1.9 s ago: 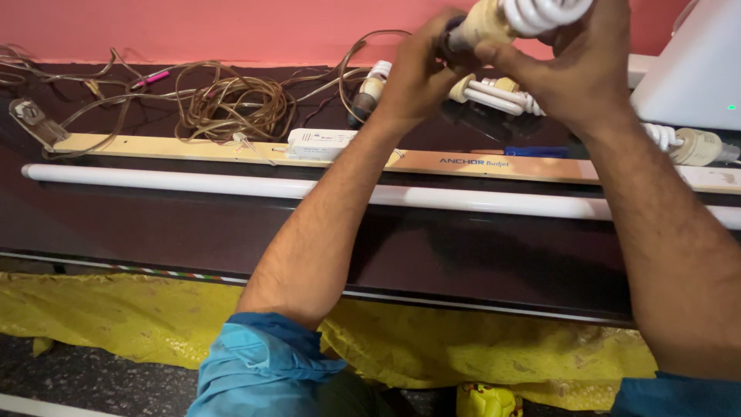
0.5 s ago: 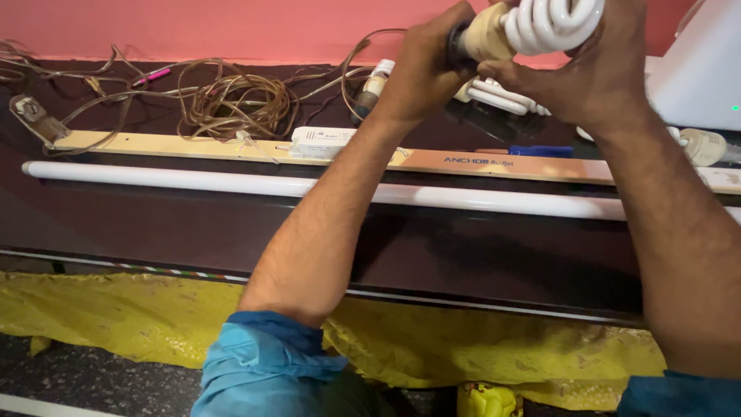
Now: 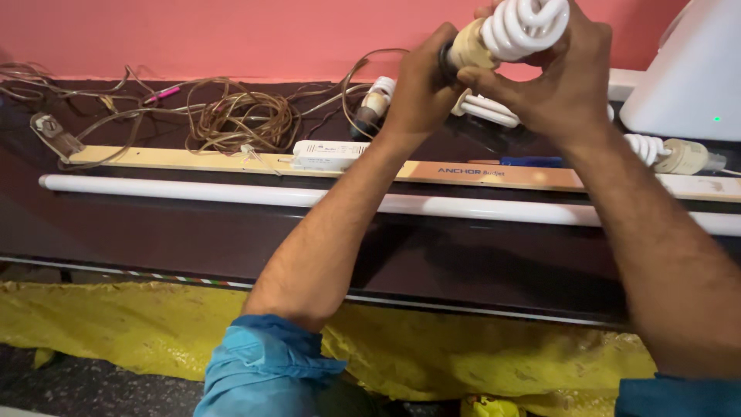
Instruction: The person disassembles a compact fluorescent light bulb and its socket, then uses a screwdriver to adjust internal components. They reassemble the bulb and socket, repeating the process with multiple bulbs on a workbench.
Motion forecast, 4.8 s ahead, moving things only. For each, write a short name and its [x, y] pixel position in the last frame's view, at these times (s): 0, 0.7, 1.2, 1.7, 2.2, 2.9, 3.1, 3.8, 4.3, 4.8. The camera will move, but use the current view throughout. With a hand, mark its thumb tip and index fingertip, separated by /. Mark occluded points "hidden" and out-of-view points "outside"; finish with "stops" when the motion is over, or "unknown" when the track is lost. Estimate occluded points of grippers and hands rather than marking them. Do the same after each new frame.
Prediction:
spiral CFL bulb with cream base: [507, 32] [509, 28] [523, 14] [516, 24] [516, 38] [502, 116] [499, 127] [496, 136] stops
bulb socket with orange cap: [448, 61] [455, 62] [471, 58] [474, 59] [457, 62] [456, 117] [454, 128] [453, 135] [446, 134] [446, 134]
dark grey wired bulb socket: [365, 120] [365, 120] [365, 120] [365, 120] [365, 120] [365, 120] [365, 120] [365, 120] [365, 120] [372, 107]
left hand: [482, 70]/[461, 51] [481, 82]/[467, 57] [491, 77]/[473, 41] [491, 78]/[479, 51] [476, 75]/[468, 42] [458, 143]/[455, 110] [454, 150]/[457, 116] [448, 155]/[446, 131] [385, 61]/[385, 41] [386, 122]/[365, 100]
right hand: [466, 75]/[497, 18] [473, 72]/[486, 30] [489, 43]/[502, 17] [490, 41]/[499, 36] [532, 17]/[532, 20] [508, 142]/[504, 106] [508, 151]/[503, 117] [504, 160]/[504, 123] [502, 158]/[504, 123] [500, 159]/[509, 119]

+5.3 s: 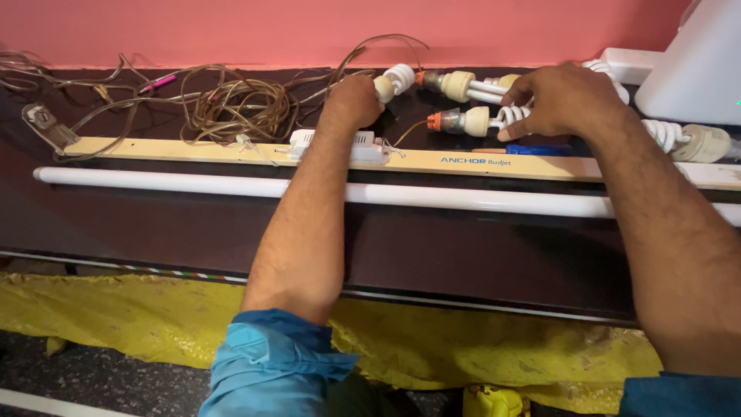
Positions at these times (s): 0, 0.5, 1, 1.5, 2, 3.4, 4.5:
spiral CFL bulb with yellowed base: [393, 82] [411, 50] [432, 12] [519, 19] [522, 22] [520, 15] [549, 68]
dark grey wired bulb socket: [379, 82] [384, 71] [417, 36] [470, 52] [466, 58] [452, 44] [442, 59]
left hand: [380, 108]/[371, 95] [395, 82]/[381, 66] [431, 40]/[428, 25] [489, 71]/[485, 20] [487, 78]/[468, 57] [469, 69]/[466, 40] [456, 74]/[451, 55]
right hand: [505, 146]/[513, 105] [499, 142]/[510, 101] [495, 135]/[507, 91] [497, 29]/[496, 24] [489, 40]/[492, 34] [522, 2]/[526, 13] [540, 110]/[575, 67]

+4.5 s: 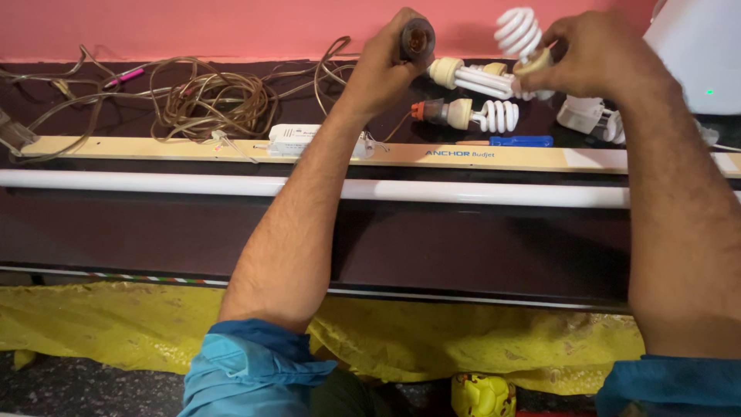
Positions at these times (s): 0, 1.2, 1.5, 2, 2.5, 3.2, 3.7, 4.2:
spiral CFL bulb with yellowed base: [526, 49] [518, 74] [510, 85] [499, 98] [497, 101] [489, 105] [488, 113] [492, 122]
dark grey wired bulb socket: [417, 39] [424, 87] [398, 78] [392, 75] [422, 61] [437, 61] stops
left hand: [432, 56]/[426, 36] [412, 101]/[420, 80] [382, 88]/[390, 66] [374, 86]/[379, 63] [422, 77]/[417, 51] [442, 81]/[436, 57] stops
right hand: [518, 93]/[551, 48] [530, 113]/[541, 64] [522, 120]/[529, 68] [517, 128]/[516, 85] [515, 129]/[515, 89] [512, 132]/[511, 89] [517, 137]/[512, 120] [515, 138]/[514, 119]

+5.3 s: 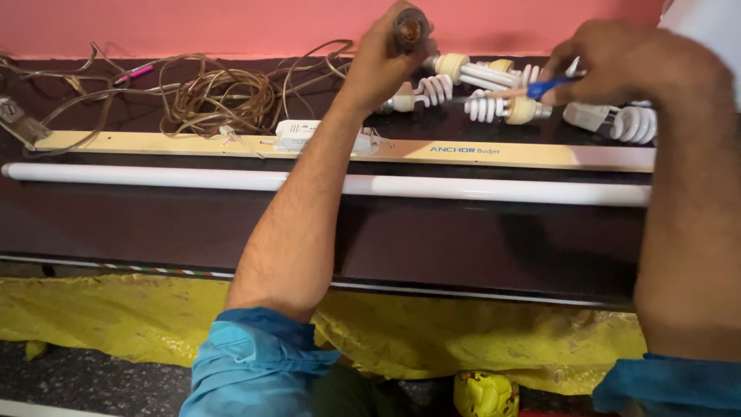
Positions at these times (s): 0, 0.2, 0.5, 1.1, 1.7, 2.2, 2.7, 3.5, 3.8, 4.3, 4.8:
dark grey wired bulb socket: [410, 29] [384, 26] [380, 19] [377, 25] [389, 35] [389, 35] [390, 35] [383, 29] [378, 0] [383, 27] [368, 15]
blue-handled screwdriver: [535, 89] [565, 33] [581, 1] [497, 17] [470, 46] [469, 46] [464, 48] [461, 43] [494, 4] [602, 0] [484, 39]
left hand: [437, 45]/[425, 27] [421, 33]/[399, 32] [425, 22]/[392, 29] [414, 25]/[389, 21] [403, 37]/[398, 26] [405, 35]/[398, 29] [406, 32]/[398, 29] [399, 24]/[390, 20] [399, 17]/outside [422, 27]/[395, 23] [396, 0]/[381, 1]
right hand: [553, 105]/[557, 76] [561, 54]/[573, 37] outside/[563, 14] [504, 37]/[515, 28] [470, 58]/[484, 44] [469, 58]/[483, 46] [464, 63]/[479, 51] [463, 62]/[470, 40] [508, 13]/[534, 15] outside/[552, 8] [494, 42]/[511, 37]

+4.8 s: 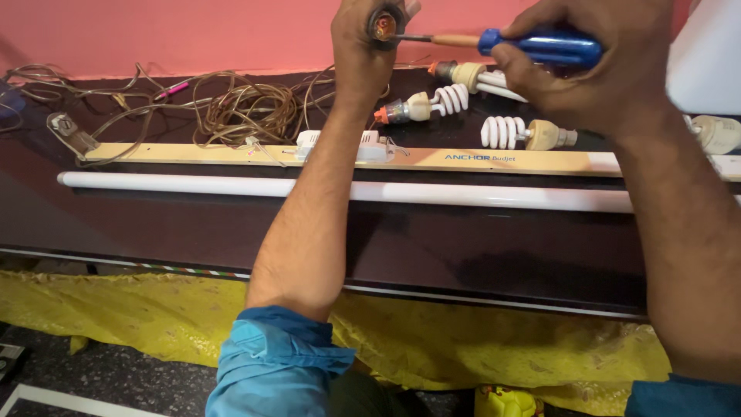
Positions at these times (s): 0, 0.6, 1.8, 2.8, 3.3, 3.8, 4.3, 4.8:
dark grey wired bulb socket: [386, 25] [388, 27] [398, 27] [394, 27] [397, 32] stops
blue-handled screwdriver: [498, 43] [496, 40] [491, 54] [472, 75] [458, 70] [459, 69] [443, 65] [441, 62]
right hand: [508, 46]/[526, 39] [510, 32]/[512, 51] [507, 42]/[503, 56] [474, 61]/[487, 73] [437, 104]/[461, 62] [470, 85]/[452, 65] [449, 89]/[457, 75] [447, 88]/[455, 69]

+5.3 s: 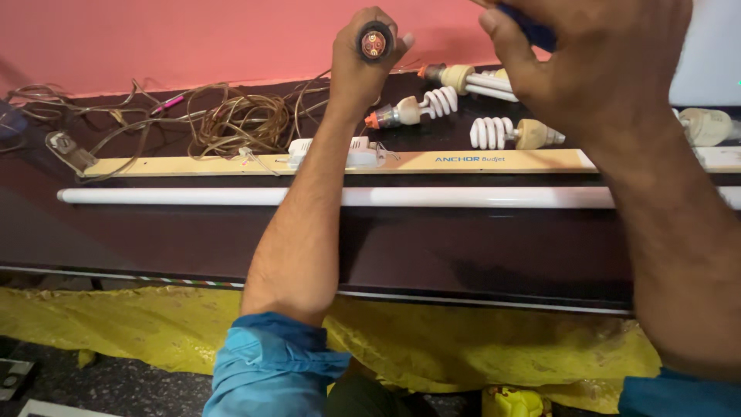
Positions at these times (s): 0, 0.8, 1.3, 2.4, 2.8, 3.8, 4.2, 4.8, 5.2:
dark grey wired bulb socket: [374, 43] [394, 52] [398, 54] [388, 48] [379, 43] [423, 56] [426, 60] [426, 57] [434, 27]
blue-handled screwdriver: [519, 21] [462, 51] [460, 52] [441, 53] [456, 25] [478, 3] [494, 6] [493, 4] outside
left hand: [412, 38]/[388, 43] [408, 52]/[404, 52] [410, 51]/[407, 53] [403, 42]/[398, 39] [400, 46]/[392, 45] [437, 74]/[437, 62] [440, 71]/[437, 67] [444, 64]/[440, 62] [450, 44]/[445, 13]
right hand: [509, 34]/[504, 13] [475, 59]/[472, 62] [466, 61]/[470, 63] [453, 69]/[468, 61] [494, 51]/[495, 43] outside [531, 8]/outside [483, 26]/outside [519, 2]/outside

